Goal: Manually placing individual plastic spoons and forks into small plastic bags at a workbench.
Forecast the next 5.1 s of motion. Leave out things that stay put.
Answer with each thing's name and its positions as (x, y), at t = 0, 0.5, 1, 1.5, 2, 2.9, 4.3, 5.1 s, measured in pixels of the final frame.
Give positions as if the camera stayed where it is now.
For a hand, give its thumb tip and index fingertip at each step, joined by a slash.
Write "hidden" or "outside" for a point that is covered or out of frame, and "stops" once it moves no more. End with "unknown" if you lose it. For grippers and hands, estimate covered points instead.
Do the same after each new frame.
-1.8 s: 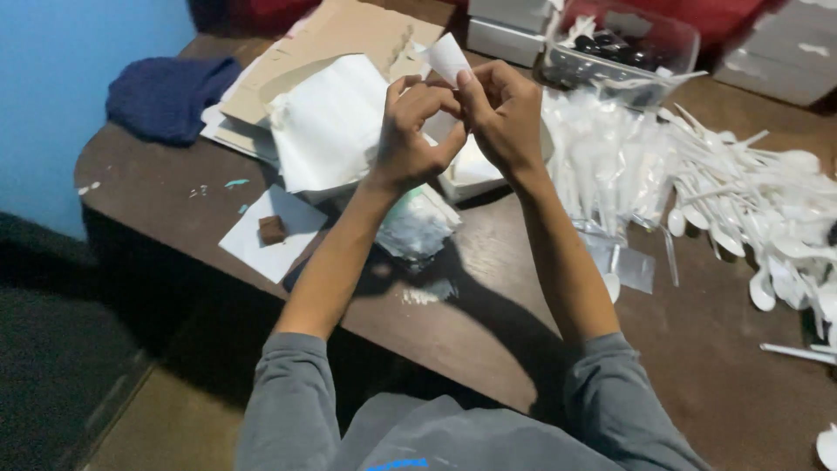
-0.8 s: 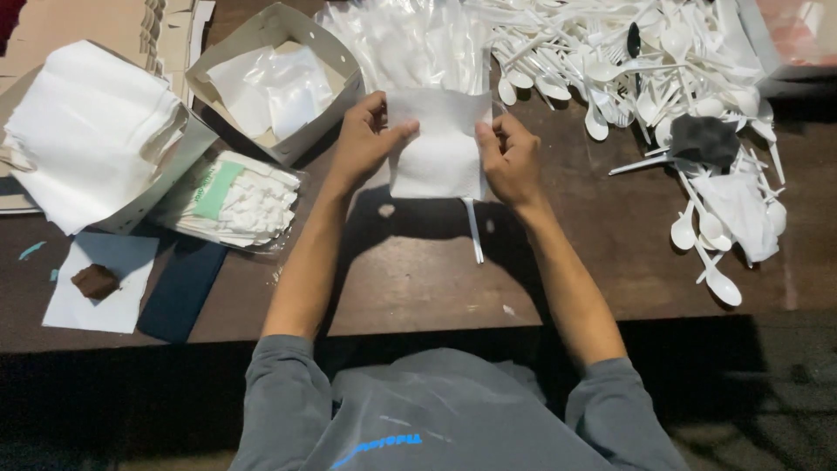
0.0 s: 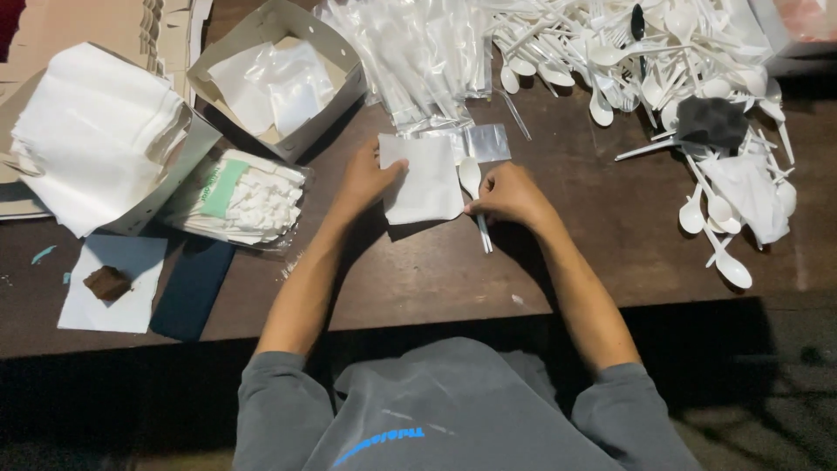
white paper napkin: (421, 178) (424, 178) (431, 177) (500, 159) (515, 221) (517, 230) (520, 226) (506, 232)
white plastic spoon and fork set: (476, 199) (485, 200) (492, 203) (588, 159) (535, 188) (529, 212) (528, 220) hidden
left hand: (408, 163)/(391, 145) (414, 164)/(396, 145) (416, 168)/(401, 143) (494, 154)/(481, 133) (472, 180)/(470, 168) (496, 178)/(496, 171) (503, 196)/(496, 181) (499, 191)/(491, 194)
right hand: (468, 210)/(485, 210) (471, 204)/(488, 207) (481, 205)/(492, 210) (567, 164)/(584, 168) (521, 199)/(534, 196) (514, 219)/(525, 216) (541, 196)/(544, 183) (505, 225)/(506, 223)

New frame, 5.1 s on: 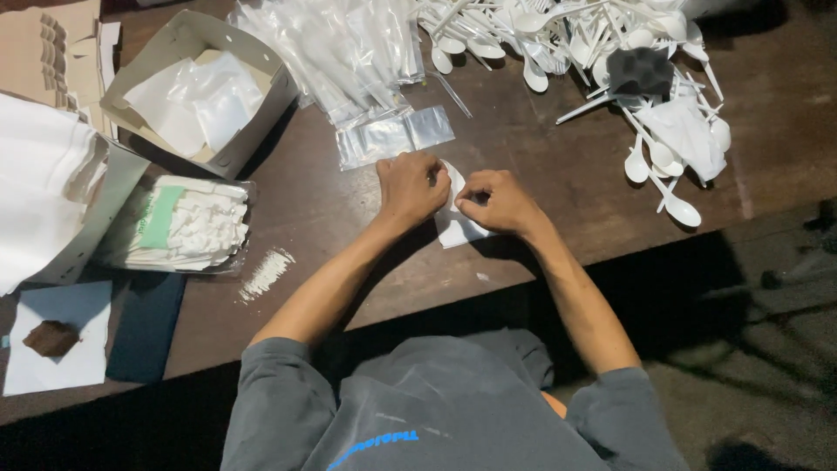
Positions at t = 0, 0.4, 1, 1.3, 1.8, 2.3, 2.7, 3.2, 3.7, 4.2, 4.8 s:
white paper napkin: (460, 212) (458, 215) (471, 217) (470, 216) (463, 213) (457, 207) (452, 193) (448, 179) (436, 173) (439, 179) (435, 173)
left hand: (446, 173)/(441, 177) (449, 189)/(450, 166) (456, 202)/(461, 183) (456, 201)/(462, 174) (456, 201)/(454, 171) (444, 191)/(447, 167) (432, 187)/(441, 170) (452, 182)/(446, 158) (435, 184)/(435, 155) (436, 184)/(426, 171) (434, 183)/(431, 163)
right hand: (458, 205)/(459, 203) (462, 207)/(458, 205) (479, 189)/(478, 179) (476, 193)/(474, 187) (466, 197)/(474, 194) (457, 198)/(464, 192) (459, 189)/(461, 182) (460, 180)/(453, 172) (437, 186)/(433, 156) (455, 176)/(443, 169) (449, 179)/(443, 159)

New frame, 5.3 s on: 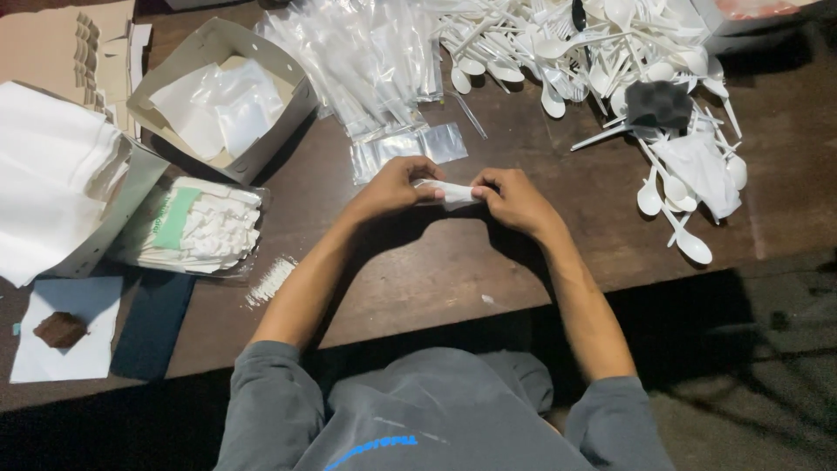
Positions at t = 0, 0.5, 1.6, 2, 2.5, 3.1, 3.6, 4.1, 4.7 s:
small clear plastic bag: (409, 149) (409, 149) (407, 152) (403, 150) (390, 141) (391, 153) (401, 151) (412, 150) (402, 150)
left hand: (444, 197)/(443, 178) (455, 195)/(455, 183) (365, 172)/(354, 157) (361, 172)/(354, 146) (411, 138)/(405, 98) (403, 117)/(408, 119) (418, 141)/(412, 104) (425, 139)/(423, 128) (423, 137)/(412, 129)
right hand: (474, 189)/(471, 194) (481, 200)/(483, 203) (450, 154)/(465, 143) (452, 149)/(459, 148) (412, 136)/(413, 101) (412, 132)/(423, 99) (420, 129)/(431, 104) (434, 129)/(440, 111) (424, 134)/(421, 122)

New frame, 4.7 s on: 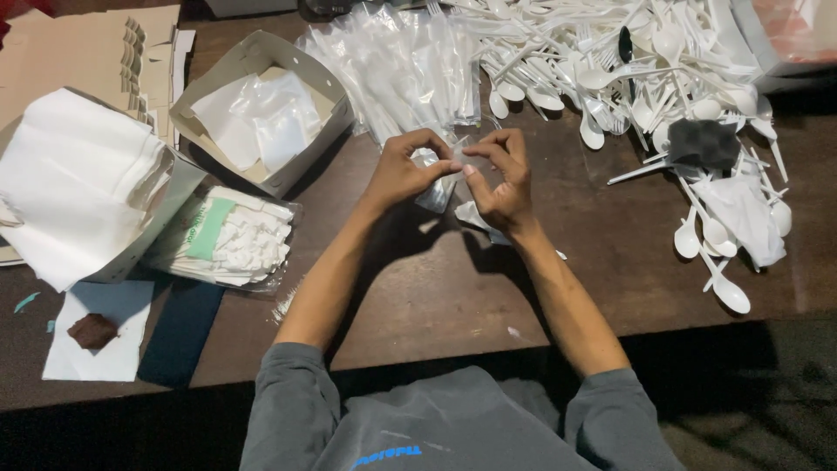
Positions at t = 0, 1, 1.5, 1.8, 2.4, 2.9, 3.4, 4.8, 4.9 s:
small clear plastic bag: (442, 178) (441, 182) (433, 193) (445, 192) (470, 171) (480, 168) (489, 151) (450, 171) (454, 168)
left hand: (464, 166)/(453, 157) (443, 189)/(445, 155) (450, 165)/(451, 166) (457, 163)/(461, 143) (466, 195)/(470, 145) (452, 205)/(458, 154) (444, 170)/(445, 143) (442, 169)/(443, 156) (442, 166)/(445, 159)
right hand: (466, 164)/(464, 152) (474, 160)/(475, 166) (455, 171)/(463, 164) (481, 153)/(479, 156) (500, 134)/(503, 143) (536, 121)/(538, 140) (548, 123)/(544, 138) (495, 149)/(492, 152) (500, 143)/(497, 151)

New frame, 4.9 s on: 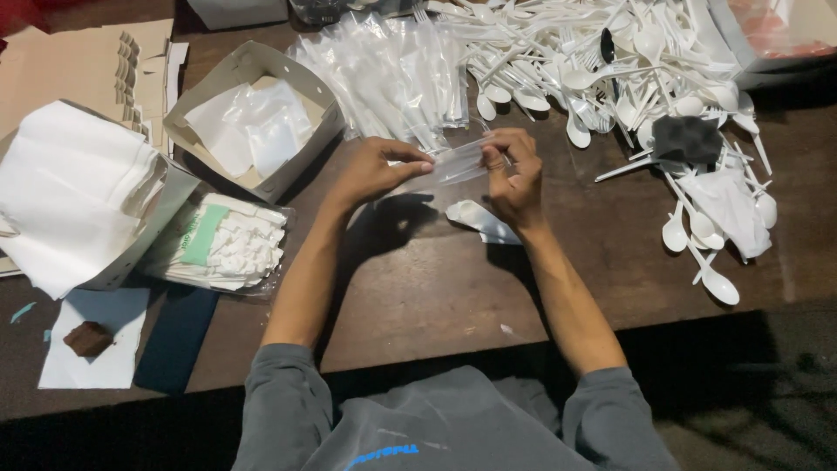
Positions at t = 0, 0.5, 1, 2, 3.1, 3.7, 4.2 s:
white paper napkin: (484, 221) (484, 221) (484, 221) (481, 218) (533, 43) (514, 41) (457, 86)
white plastic spoon and fork set: (496, 227) (496, 227) (496, 227) (486, 217) (534, 54) (519, 56) (460, 88)
small clear plastic bag: (442, 170) (440, 169) (431, 173) (438, 170) (417, 147) stops
left hand: (431, 168)/(433, 161) (424, 154)/(425, 152) (436, 154)/(434, 147) (440, 158)/(438, 149) (421, 139)/(417, 134) (417, 135)/(412, 132) (418, 131)/(413, 126)
right hand: (485, 145)/(483, 152) (478, 152)/(491, 126) (483, 148)/(511, 118) (479, 225)/(482, 210) (543, 39)/(551, 36) (527, 45)/(536, 41) (469, 68)/(480, 67)

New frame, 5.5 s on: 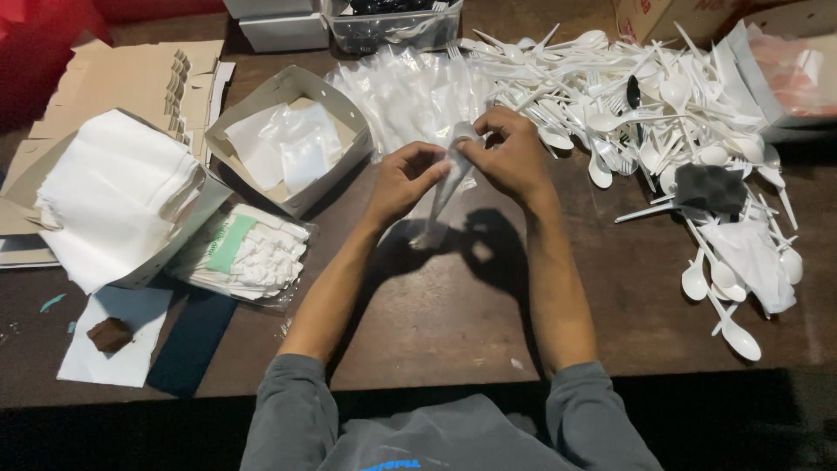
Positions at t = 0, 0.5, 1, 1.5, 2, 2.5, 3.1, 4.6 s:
white paper napkin: (450, 177) (438, 194) (429, 198) (434, 201) (432, 199) (448, 181) (458, 174) (464, 211)
white plastic spoon and fork set: (447, 183) (437, 196) (429, 199) (432, 203) (431, 202) (446, 187) (454, 178) (464, 213)
small clear plastic bag: (442, 194) (437, 198) (429, 198) (434, 201) (432, 199) (448, 181) (455, 175) (460, 207)
left hand: (451, 166)/(447, 150) (445, 158)/(450, 148) (441, 151)/(446, 144) (452, 180)/(443, 142) (454, 185)/(450, 149) (452, 191)/(447, 154) (461, 206)/(445, 203) (452, 182)/(450, 172)
right hand: (461, 143)/(471, 137) (459, 150)/(465, 148) (448, 169)/(464, 158) (459, 170)/(470, 163) (467, 157)/(471, 157) (470, 145)/(476, 113) (470, 150)/(481, 108) (461, 162)/(471, 162)

